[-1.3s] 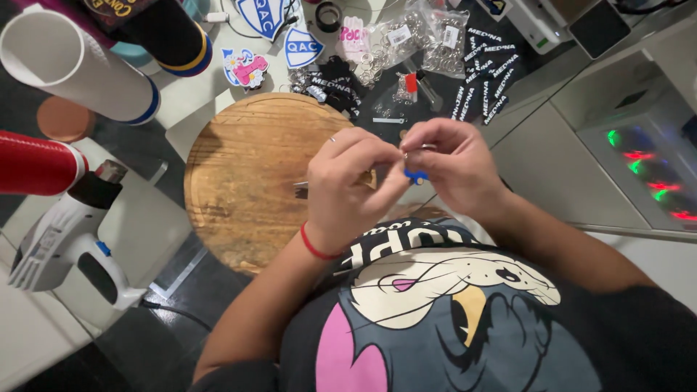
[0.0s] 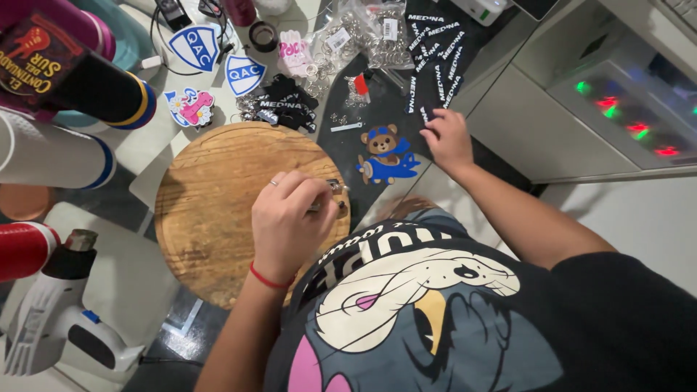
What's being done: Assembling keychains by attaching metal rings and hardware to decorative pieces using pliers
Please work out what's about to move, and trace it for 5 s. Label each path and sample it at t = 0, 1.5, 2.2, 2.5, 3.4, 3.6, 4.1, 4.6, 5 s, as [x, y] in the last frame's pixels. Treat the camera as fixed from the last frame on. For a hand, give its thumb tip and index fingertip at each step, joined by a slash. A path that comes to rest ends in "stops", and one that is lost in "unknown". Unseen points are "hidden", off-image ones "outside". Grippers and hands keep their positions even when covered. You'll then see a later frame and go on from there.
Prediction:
needle-nose pliers: [331, 197] [331, 197] [331, 197] [298, 204] [360, 193] [360, 193] [369, 193] [373, 191] [346, 175]
black MEDINA tag: [425, 115] [367, 157] [319, 192] [260, 216] [279, 247] [276, 246] [287, 243] [299, 236] [240, 167]
metal key ring with chain: [333, 185] [336, 176] [293, 190] [273, 196] hidden hidden hidden hidden hidden
left hand: [323, 194]/[328, 199] [326, 173]/[328, 178] [314, 191]/[311, 194] [277, 204]/[274, 208] [296, 217]/[297, 225] [293, 217]/[295, 227] [284, 211]/[297, 221] [288, 205]/[298, 208] [260, 172]/[261, 171]
right hand: [422, 129]/[426, 124] [365, 155]/[360, 151] [339, 152]/[332, 162] [313, 210]/[308, 193] [373, 193]/[392, 179] [373, 196]/[395, 179] [388, 202]/[399, 190] [393, 203]/[404, 196] [354, 189]/[367, 182]

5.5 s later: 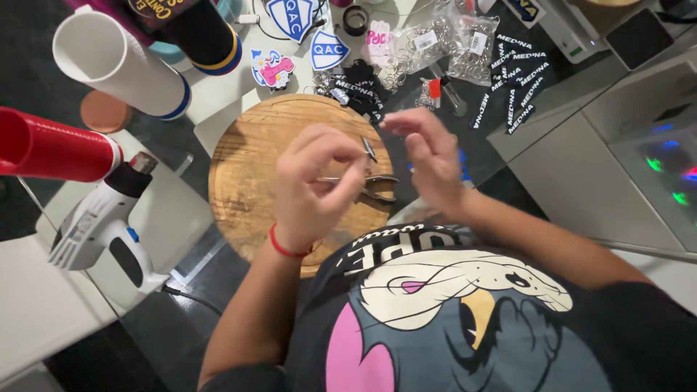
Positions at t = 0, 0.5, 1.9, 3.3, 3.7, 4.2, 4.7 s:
black MEDINA tag: [369, 149] hidden [337, 98] hidden hidden hidden hidden
black MEDINA tag: [480, 111] [480, 111] [480, 111] [488, 103] [478, 126] [469, 132] [477, 127]
left hand: [367, 160]/[365, 159] [396, 171]/[398, 176] [325, 95]/[322, 81] [392, 114]/[389, 109] [393, 112]/[396, 112] [396, 116]/[398, 114] [395, 109]/[402, 108]
right hand: [409, 135]/[384, 121] [401, 177]/[398, 165] [436, 160]/[437, 154] [472, 146]/[465, 121] [472, 145]/[482, 134] stops

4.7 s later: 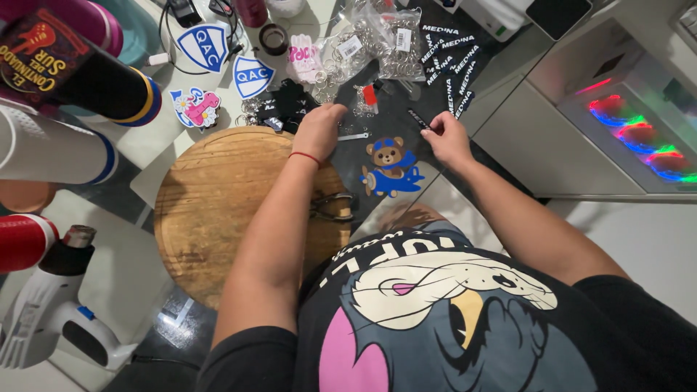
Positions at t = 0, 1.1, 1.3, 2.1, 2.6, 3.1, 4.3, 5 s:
black MEDINA tag: [419, 121] [345, 207] [330, 235] [320, 222] [321, 216] [330, 211] [316, 214] [284, 224]
left hand: [336, 116]/[343, 114] [323, 191]/[305, 166] [318, 202]/[303, 181] [311, 213]/[312, 213] [275, 210]/[272, 206] [280, 210]/[282, 212] [301, 196]/[303, 190] [277, 210]/[277, 206]
right hand: [422, 132]/[431, 127] [321, 190]/[322, 185] [312, 205]/[313, 205] [326, 209]/[323, 200] [336, 208]/[329, 206] [342, 197]/[334, 191] [326, 206]/[322, 220] [330, 97]/[340, 90]

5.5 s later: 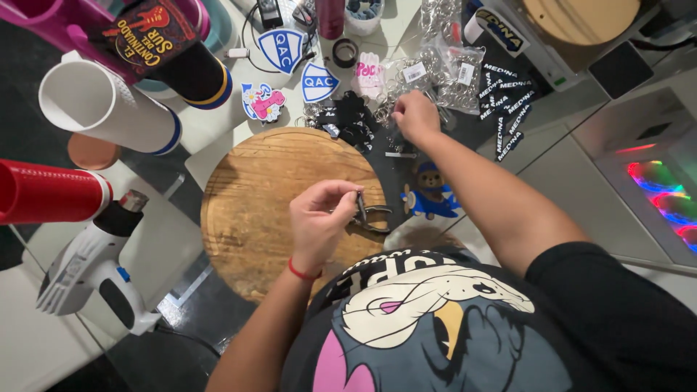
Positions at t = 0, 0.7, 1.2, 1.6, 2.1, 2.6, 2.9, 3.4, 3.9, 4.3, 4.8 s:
black MEDINA tag: [360, 208] [374, 216] [383, 206] [413, 198] [532, 196] [605, 168] [598, 164] hidden hidden hidden hidden
metal key ring with chain: [392, 113] [384, 128] [415, 125] [454, 122] [577, 170] [625, 155] [621, 152] [627, 166] [614, 171] [604, 168] [591, 161]
left hand: [355, 194]/[355, 189] [367, 200]/[368, 194] [367, 187]/[373, 186] [398, 177]/[405, 176] [535, 175]/[545, 173] [599, 160]/[609, 156] [588, 161]/[598, 154] [589, 172]/[601, 171] [591, 168]/[607, 170] [575, 162]/[593, 169] [573, 155]/[584, 163]
right hand: [394, 115]/[398, 115] [383, 136]/[386, 132] [386, 124]/[385, 128] [451, 122]/[460, 129] [583, 157]/[584, 149] [633, 150]/[651, 158] [623, 155]/[648, 162] [615, 168]/[651, 154] [590, 169]/[604, 152] [576, 163]/[578, 150] [571, 153]/[559, 148]

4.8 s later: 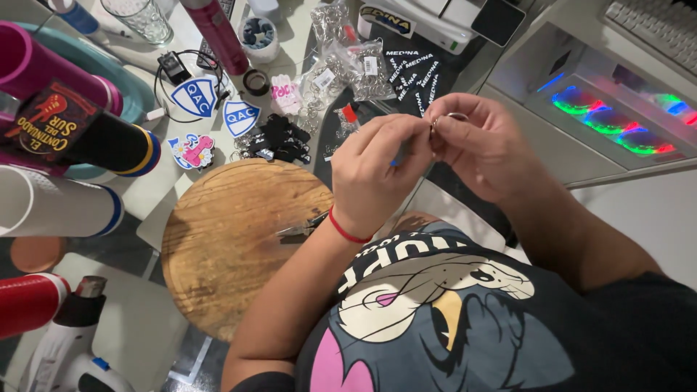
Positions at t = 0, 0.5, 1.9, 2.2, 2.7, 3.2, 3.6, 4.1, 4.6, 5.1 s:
needle-nose pliers: [306, 228] [306, 228] [306, 228] [306, 228] [306, 228] [306, 228] [306, 228] [315, 237] [339, 195] [346, 195]
black MEDINA tag: hidden hidden [400, 145] [390, 148] [375, 152] [360, 155] [370, 159] [262, 243] [224, 265] [291, 251]
left hand: [424, 122]/[429, 126] [420, 126]/[423, 129] [385, 129]/[384, 126] [392, 126]/[390, 126] [383, 149]/[385, 148] [379, 140]/[384, 135] [345, 154]/[347, 151] [251, 238]/[252, 237] [215, 261]/[216, 265] [281, 247]/[281, 251]
right hand: [437, 119]/[430, 117] [434, 121]/[431, 122] [398, 147]/[401, 120] [407, 127]/[399, 123] [402, 150]/[394, 146] [396, 145]/[390, 134] [357, 158]/[352, 142] [330, 245]/[328, 225] [349, 199]/[350, 194] [353, 186]/[377, 183]

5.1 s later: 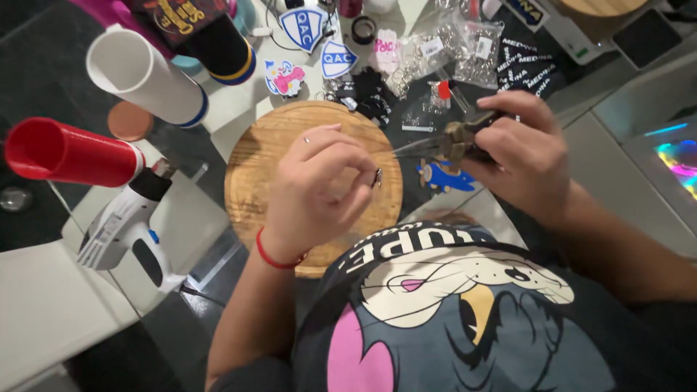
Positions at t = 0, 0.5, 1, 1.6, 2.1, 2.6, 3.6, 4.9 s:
needle-nose pliers: [453, 142] [447, 157] [455, 156] [453, 161] [453, 157] [380, 173] [380, 188] [380, 188]
black MEDINA tag: [378, 177] [385, 182] [394, 172] [394, 168] [394, 165] [371, 151] [403, 156] [363, 111]
metal key ring with chain: hidden hidden hidden hidden hidden [359, 125] hidden [342, 96]
left hand: [369, 171]/[370, 174] [379, 174]/[379, 177] [383, 165]/[387, 169] [376, 156]/[383, 167] [381, 152]/[388, 160] [349, 125]/[352, 122] [385, 144]/[371, 130] [345, 97]/[348, 86]
right hand: [448, 142]/[475, 147] [449, 144]/[473, 157] [456, 142]/[489, 160] [440, 160]/[489, 177] [443, 158]/[487, 171] [389, 183]/[394, 173] [406, 161]/[402, 165] [415, 152]/[412, 150]

